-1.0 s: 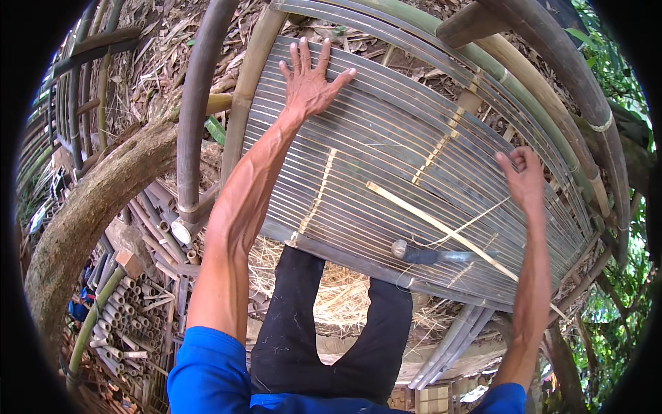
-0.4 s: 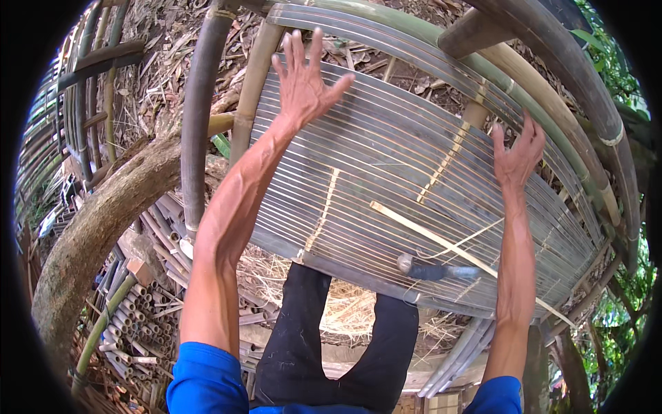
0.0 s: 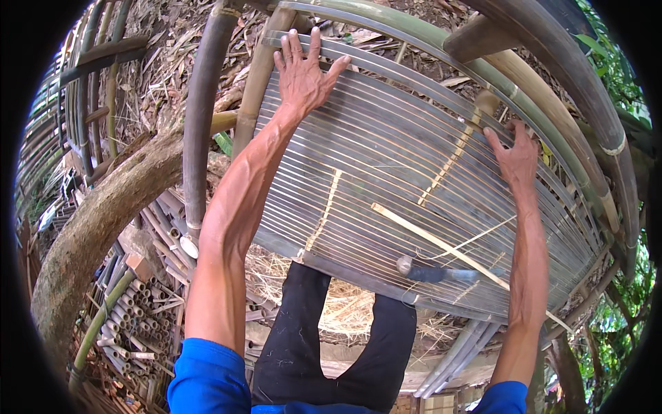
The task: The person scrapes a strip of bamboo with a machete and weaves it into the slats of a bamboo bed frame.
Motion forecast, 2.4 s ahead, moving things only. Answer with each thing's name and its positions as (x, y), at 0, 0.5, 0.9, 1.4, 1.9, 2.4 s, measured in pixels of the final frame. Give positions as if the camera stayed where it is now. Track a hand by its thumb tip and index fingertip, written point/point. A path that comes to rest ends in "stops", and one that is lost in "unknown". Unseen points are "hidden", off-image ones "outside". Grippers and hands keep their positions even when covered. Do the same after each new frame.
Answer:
single gray bamboo slat: (441, 55) (441, 55) (441, 55) (441, 55) (444, 60) (444, 80)
left hand: (348, 61)/(314, 26) (361, 67)/(327, 30) (367, 70)/(333, 34) (368, 72)/(339, 36) (363, 58)/(328, 16) (370, 68)/(345, 26)
right hand: (487, 132)/(509, 123) (521, 154)/(540, 171) (521, 150)/(539, 168) (525, 166)/(538, 149) (516, 121)/(529, 113) (538, 159)/(553, 171)

